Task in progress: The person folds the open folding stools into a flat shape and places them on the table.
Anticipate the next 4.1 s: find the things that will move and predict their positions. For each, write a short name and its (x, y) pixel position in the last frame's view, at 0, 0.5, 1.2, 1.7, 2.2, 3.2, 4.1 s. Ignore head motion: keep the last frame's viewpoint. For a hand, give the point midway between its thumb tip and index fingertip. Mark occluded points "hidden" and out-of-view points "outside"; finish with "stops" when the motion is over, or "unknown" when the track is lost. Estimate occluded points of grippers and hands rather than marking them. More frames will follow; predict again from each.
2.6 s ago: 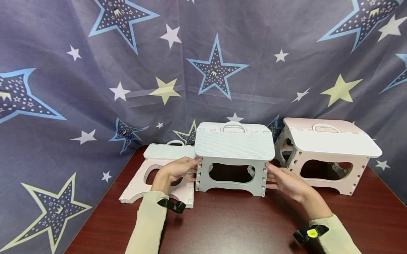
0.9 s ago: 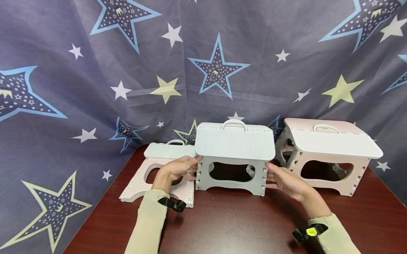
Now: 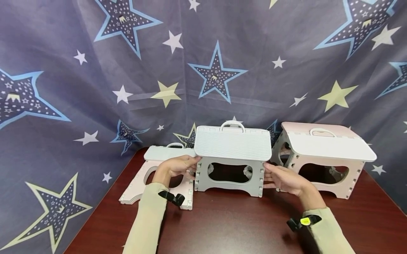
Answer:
left hand: (194, 163) (198, 160) (198, 159) (198, 160) (197, 160) (199, 159) (199, 156)

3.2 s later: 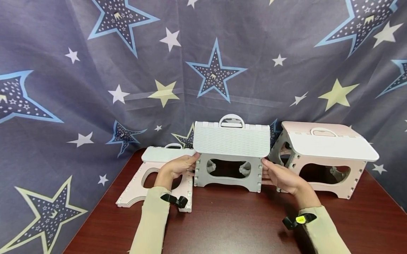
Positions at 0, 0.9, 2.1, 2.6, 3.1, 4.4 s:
left hand: (198, 159) (198, 156) (197, 154) (196, 154) (196, 153) (196, 150)
right hand: (251, 165) (253, 164) (252, 159) (253, 158) (253, 157) (253, 154)

